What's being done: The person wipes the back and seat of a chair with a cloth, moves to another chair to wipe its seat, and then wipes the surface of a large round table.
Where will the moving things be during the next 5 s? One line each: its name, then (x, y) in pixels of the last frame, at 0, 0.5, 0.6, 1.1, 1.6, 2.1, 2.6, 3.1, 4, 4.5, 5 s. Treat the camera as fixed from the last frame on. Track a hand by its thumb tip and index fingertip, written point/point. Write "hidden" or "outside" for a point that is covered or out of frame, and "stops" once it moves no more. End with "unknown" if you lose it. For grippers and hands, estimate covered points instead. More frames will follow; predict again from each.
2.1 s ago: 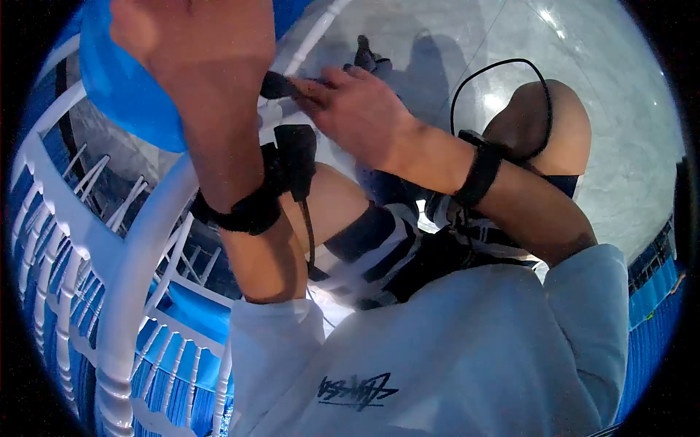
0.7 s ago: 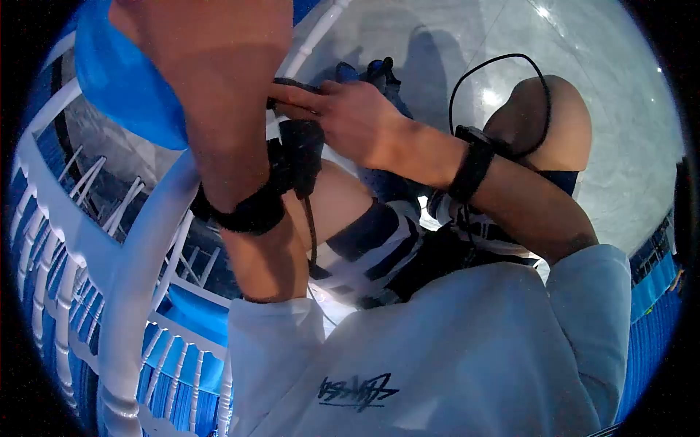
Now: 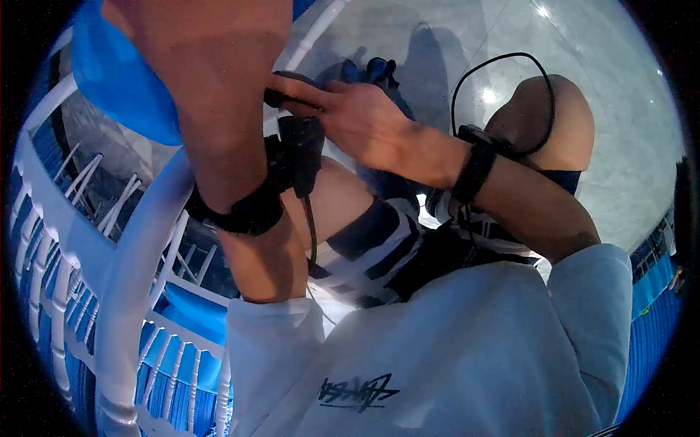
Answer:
dark grey and blue cleaning cloth: (291, 90) (294, 79) (293, 77) (283, 72) (315, 37) (374, 24) (346, 16) (383, 16) (379, 37) (377, 48) (345, 67)
right hand: (312, 116)/(275, 97) (328, 103)/(274, 91) (324, 100)/(272, 87) (299, 91)/(278, 79) (341, 46)/(308, 29) outside (356, 21)/(341, 2) outside (349, 34)/(333, 4) (314, 87)/(281, 59) (299, 119)/(258, 94)

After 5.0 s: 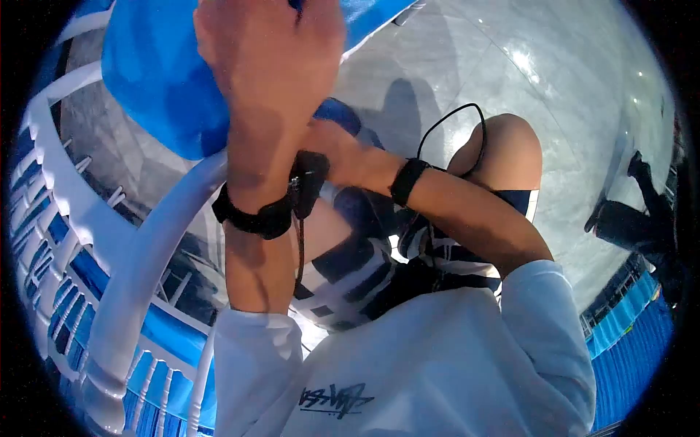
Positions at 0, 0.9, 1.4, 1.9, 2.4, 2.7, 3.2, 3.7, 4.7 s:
dark grey and blue cleaning cloth: (337, 116) (380, 68) (375, 61) (328, 115) (318, 137) (346, 95) (333, 192) (388, 187) hidden
left hand: outside outside outside outside outside outside outside (390, 19)/outside outside
right hand: (295, 156)/(264, 129) (410, 45)/(405, 3) (374, 57)/(394, 12) (324, 121)/(309, 96) (312, 140)/(285, 126) (355, 95)/(335, 74) (325, 199)/(310, 164) (337, 254)/(328, 230) unknown

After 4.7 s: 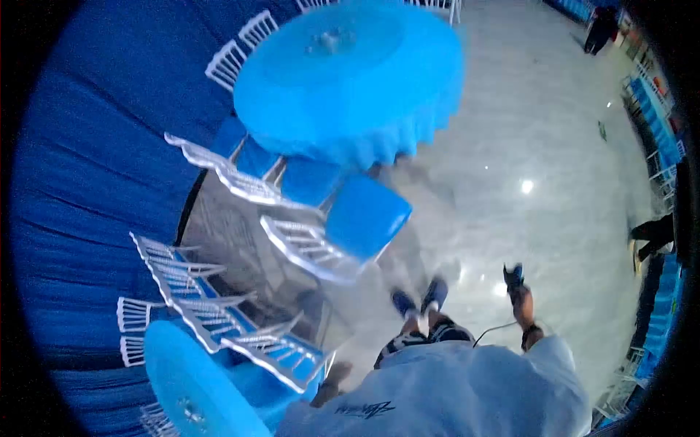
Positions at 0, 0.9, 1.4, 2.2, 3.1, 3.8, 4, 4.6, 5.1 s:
dark grey and blue cleaning cloth: (514, 280) (517, 267) (504, 220) hidden (452, 73) (413, 47) (410, 50) (398, 56) (399, 59)
left hand: (353, 369)/(354, 366) (390, 305)/(391, 300) (434, 262)/(434, 258) (426, 165)/(424, 171) (446, 85)/(430, 76) (400, 56)/(396, 59) (422, 59)/(415, 57) (403, 65)/(396, 55) (404, 66)/(395, 58)
right hand: (518, 289)/(514, 289) (522, 259)/(525, 266) (500, 212)/(502, 215) (501, 145)/(503, 147) (450, 71)/(452, 80) (414, 34)/(410, 30) (418, 59)/(408, 54) (396, 56)/(387, 50) (395, 58)/(386, 52)

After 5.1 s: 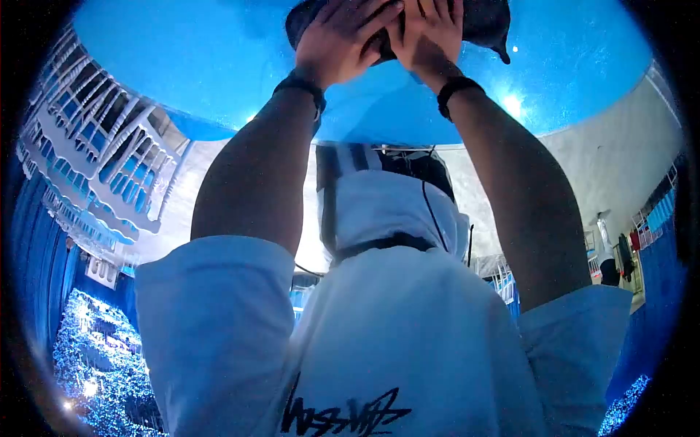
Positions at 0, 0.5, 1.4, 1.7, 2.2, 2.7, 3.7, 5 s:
dark grey and blue cleaning cloth: (399, 24) (391, 23) (397, 21) (398, 20) (397, 18) (396, 20) (393, 1) (393, 5)
left hand: (379, 48)/(397, 5) (378, 45)/outside (381, 46)/(392, 0) (382, 42)/outside (378, 43)/outside (383, 44)/(390, 4) (382, 45)/(388, 3) (382, 41)/outside

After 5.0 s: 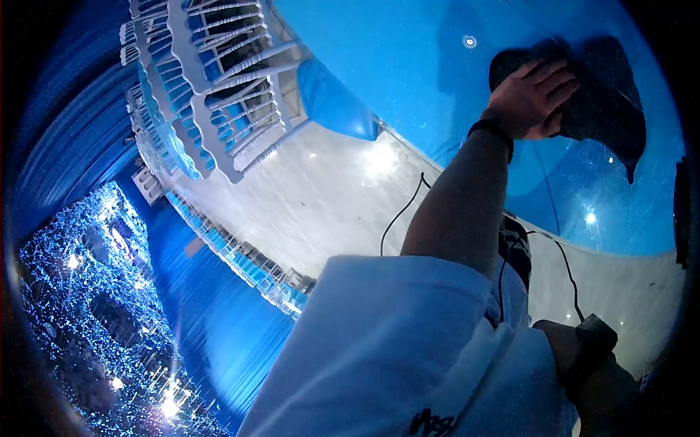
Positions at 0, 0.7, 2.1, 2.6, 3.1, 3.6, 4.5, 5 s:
dark grey and blue cleaning cloth: (580, 96) (580, 100) (590, 98) (576, 120) (517, 176) (507, 240) (583, 331) (567, 349)
left hand: (560, 122)/(576, 87) (559, 120)/(575, 87) (554, 121)/(571, 90) (528, 124)/(537, 100) (504, 208)/(510, 190) (501, 266)/(509, 247) (580, 334)/(586, 327) (563, 353)/(569, 345)
right hand: (516, 76)/(512, 74) (507, 79)/(508, 78) (522, 380)/(526, 403) (442, 424)/(440, 429) (454, 426)/(455, 429) (467, 414)/(466, 416) (513, 415)/(514, 415) (526, 386)/(530, 380)

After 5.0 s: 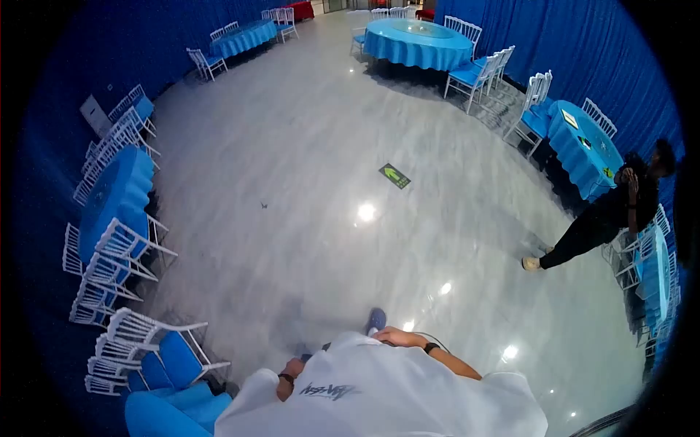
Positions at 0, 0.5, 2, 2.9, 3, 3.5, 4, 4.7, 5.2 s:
dark grey and blue cleaning cloth: (305, 358) (339, 291) (425, 63) (426, 43) (425, 40) (407, 32) (413, 33) (427, 28) (428, 30)
left hand: (310, 360)/(305, 360) (338, 290)/(328, 297) (418, 66)/(413, 62) (421, 38)/(423, 37) (419, 39)/(421, 37) (404, 36)/(402, 36) (407, 33)/(404, 32) (418, 26)/(419, 25) (418, 29)/(420, 29)
right hand: (376, 340)/(372, 341) (407, 257)/(405, 265) (422, 65)/(421, 62) (426, 43)/(428, 44) (422, 42)/(423, 42) (411, 29)/(410, 29) (422, 33)/(421, 33) (435, 31)/(436, 31) (438, 30)/(439, 31)

